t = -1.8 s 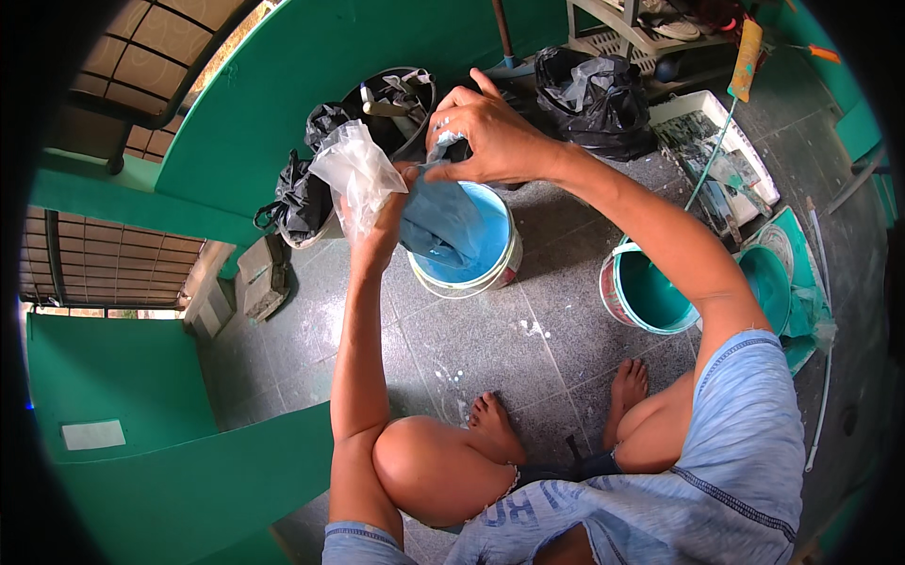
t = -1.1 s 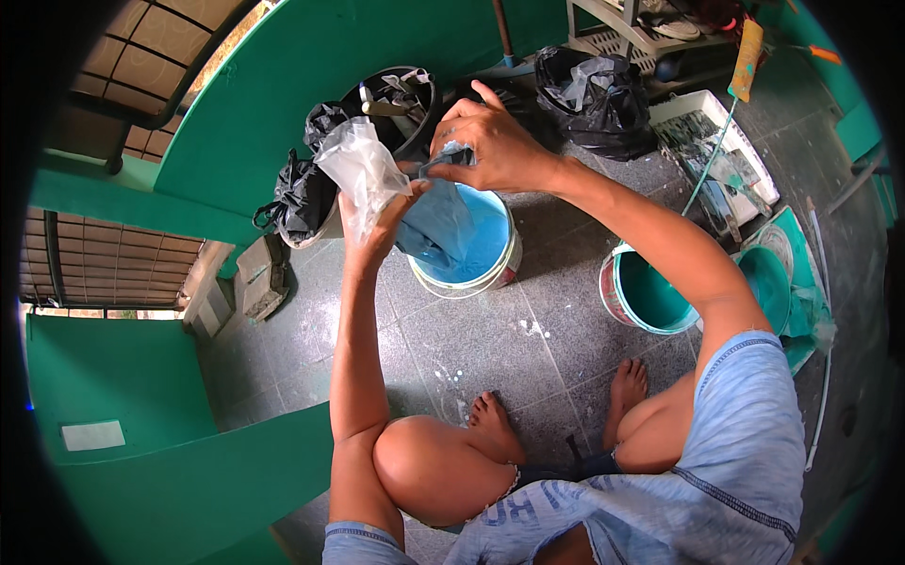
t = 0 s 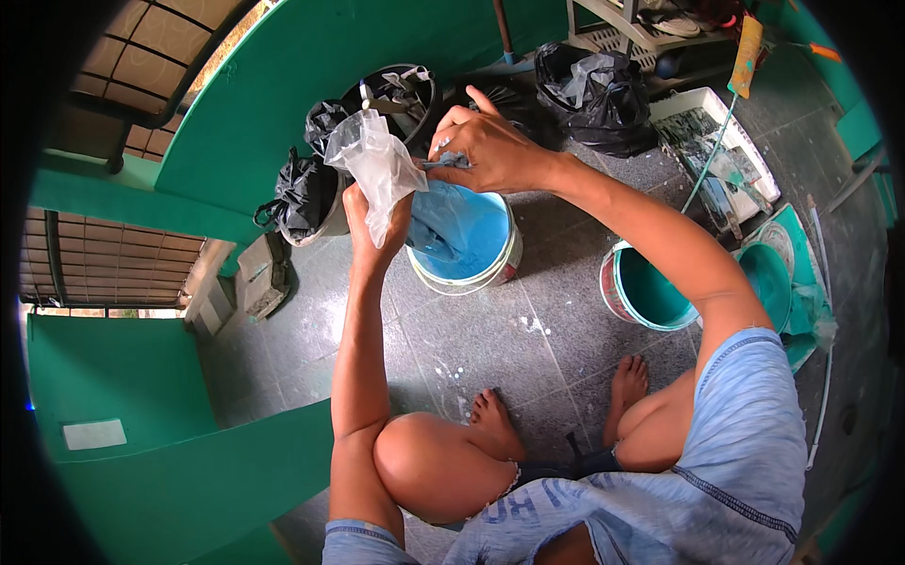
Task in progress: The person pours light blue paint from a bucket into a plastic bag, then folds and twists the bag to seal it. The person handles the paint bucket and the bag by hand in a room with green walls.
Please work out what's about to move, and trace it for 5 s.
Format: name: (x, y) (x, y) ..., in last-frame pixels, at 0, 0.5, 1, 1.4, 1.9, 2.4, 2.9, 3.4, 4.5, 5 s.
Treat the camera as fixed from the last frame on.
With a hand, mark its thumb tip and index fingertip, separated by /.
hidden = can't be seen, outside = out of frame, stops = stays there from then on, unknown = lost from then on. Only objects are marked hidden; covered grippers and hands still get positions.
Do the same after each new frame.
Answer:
clear plastic bag coated with blue paint: (420, 196) (414, 194) (410, 194) (418, 203) (392, 193) (367, 197) (364, 198) (400, 202) stops
left hand: (413, 178)/(411, 169) (406, 168)/(400, 163) (402, 168)/(398, 163) (413, 174)/(407, 167) (375, 164)/(372, 161) (341, 160)/(340, 157) (333, 159)/(333, 156) (396, 170)/(391, 169) (396, 171)/(390, 168) (405, 178)/(401, 175)
right hand: (439, 181)/(440, 163) (439, 182)/(438, 151) (454, 202)/(455, 189) (425, 195)/(425, 166) (449, 210)/(448, 190) (454, 221)/(454, 207) (463, 222)/(467, 209) (412, 200)/(414, 159) (432, 229)/(434, 211) (414, 217)/(416, 190)

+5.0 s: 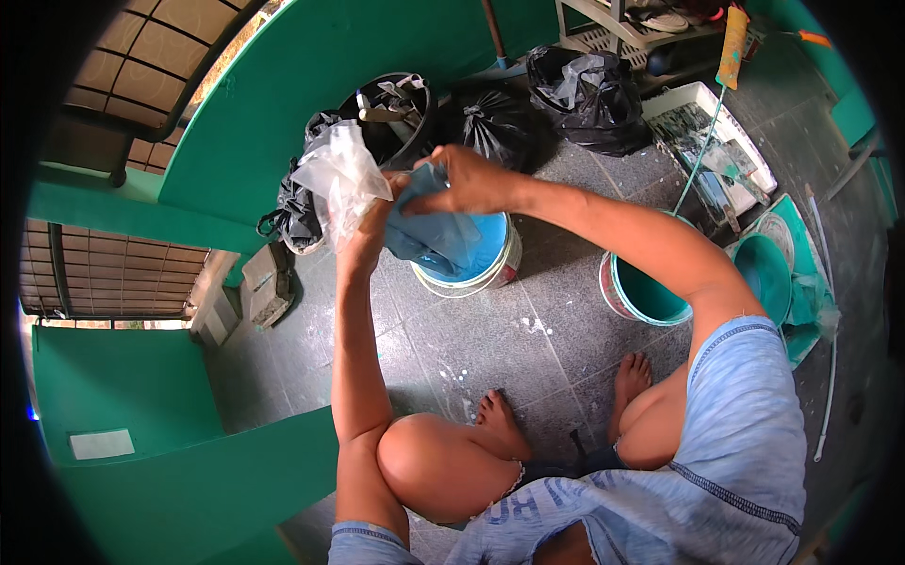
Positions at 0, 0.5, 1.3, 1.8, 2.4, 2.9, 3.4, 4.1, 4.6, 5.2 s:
clear plastic bag coated with blue paint: (400, 209) (374, 203) (402, 202) (378, 198) (394, 207) (384, 203) (395, 207) (399, 198) (408, 207) (397, 207)
left hand: (403, 184)/(399, 182) (352, 164)/(356, 156) (403, 183)/(399, 179) (362, 171)/(363, 168) (395, 183)/(393, 178) (378, 176)/(376, 171) (398, 181)/(396, 175) (393, 204)/(371, 178) (408, 184)/(403, 183) (393, 181)/(387, 182)
right hand: (412, 222)/(414, 196) (444, 230)/(447, 200) (417, 203)/(422, 171) (440, 218)/(448, 192) (408, 206)/(421, 184) (446, 231)/(450, 195) (432, 218)/(438, 194) (441, 178)/(447, 176) (417, 201)/(422, 171) (438, 206)/(446, 176)

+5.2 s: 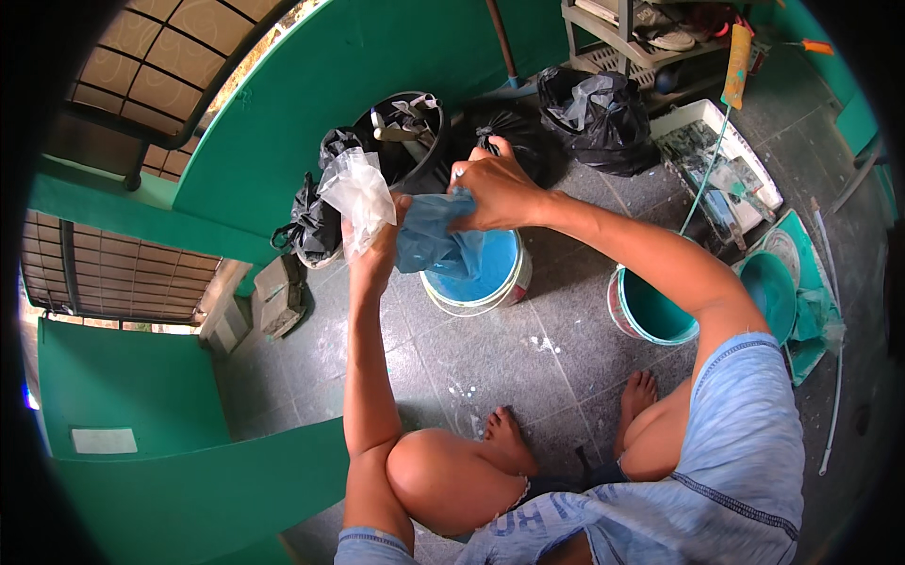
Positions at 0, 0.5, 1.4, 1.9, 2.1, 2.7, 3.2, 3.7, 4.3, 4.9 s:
clear plastic bag coated with blue paint: (410, 226) (412, 228) (414, 227) (405, 228) (403, 227) (408, 222) (407, 227) (395, 226) (397, 227) (377, 228)
left hand: (407, 201)/(400, 201) (410, 200)/(402, 203) (409, 200)/(406, 199) (398, 203)/(393, 204) (385, 197)/(383, 201) (406, 200)/(397, 195) (406, 203)/(401, 199) (385, 200)/(381, 198) (396, 208)/(391, 201) (352, 202)/(347, 195)
right hand: (450, 226)/(458, 196) (458, 229)/(467, 208) (437, 235)/(445, 201) (455, 227)/(462, 203) (438, 216)/(445, 194) (438, 225)/(436, 187) (422, 233)/(426, 206) (434, 229)/(435, 197) (432, 232)/(441, 205) (420, 239)/(430, 216)

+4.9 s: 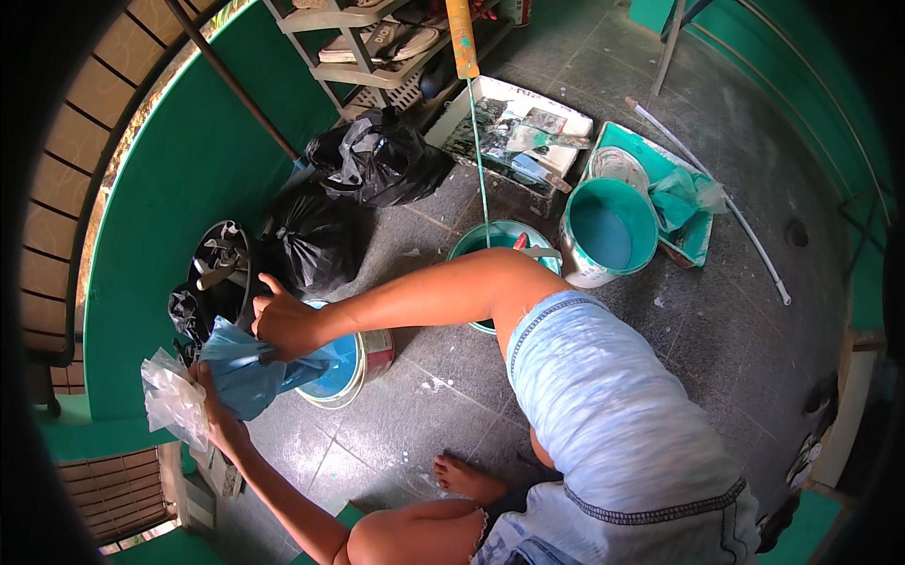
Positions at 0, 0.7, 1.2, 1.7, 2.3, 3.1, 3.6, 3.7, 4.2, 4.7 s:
clear plastic bag coated with blue paint: (233, 374) (235, 384) (240, 382) (224, 385) (234, 381) (231, 380) (253, 363) (254, 359) (246, 364) (246, 366)
left hand: (201, 365)/(199, 359) (215, 373)/(212, 367) (209, 369)/(213, 367) (197, 373)/(202, 371) (200, 366)/(204, 366) (205, 365)/(205, 361) (252, 369)/(216, 350) (263, 379)/(231, 363) (228, 367)/(218, 363) (253, 388)/(231, 377)
right hand: (271, 363)/(269, 339) (262, 373)/(253, 339) (293, 354)/(283, 341) (289, 367)/(274, 342) (291, 359)/(282, 346) (271, 373)/(254, 345) (259, 336)/(252, 326) (258, 331)/(252, 323) (250, 356)/(243, 332) (239, 352)/(239, 343)

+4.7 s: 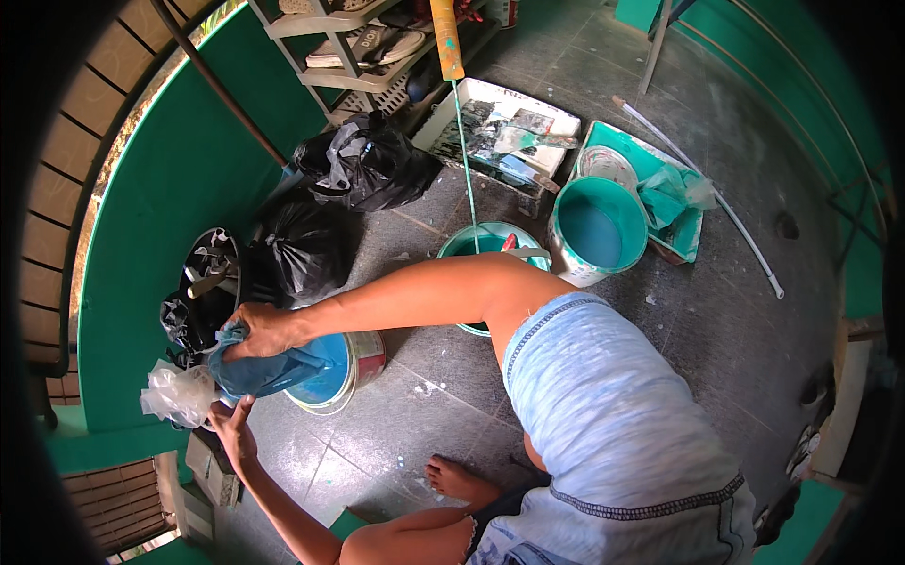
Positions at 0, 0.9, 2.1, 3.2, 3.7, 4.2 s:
left hand: (244, 398)/(222, 386) (218, 377)/(216, 368) (218, 389)/(205, 380) (243, 389)/(228, 382) (230, 384)/(215, 375) (231, 384)/(216, 377)
right hand: (228, 362)/(228, 353) (236, 366)/(228, 345) (244, 387)/(235, 363) (235, 377)/(226, 362) (247, 372)/(239, 352) (252, 381)/(248, 359)

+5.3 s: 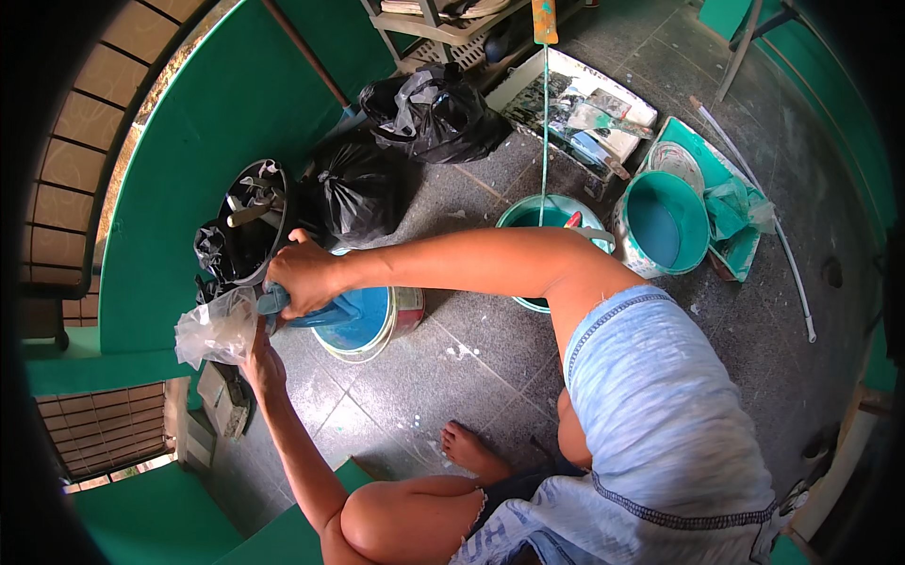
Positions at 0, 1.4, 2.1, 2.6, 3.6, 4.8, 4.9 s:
left hand: (258, 319)/(242, 304) (240, 310)/(234, 295) (246, 307)/(240, 294) (235, 312)/(236, 295) (252, 304)/(250, 299) (242, 298)/(238, 291) (245, 300)/(242, 292)
right hand: (290, 318)/(287, 299) (288, 288)/(291, 276) (280, 287)/(273, 262) (298, 235)/(298, 218) (260, 304)/(240, 262) (293, 312)/(291, 281) (280, 315)/(282, 283)

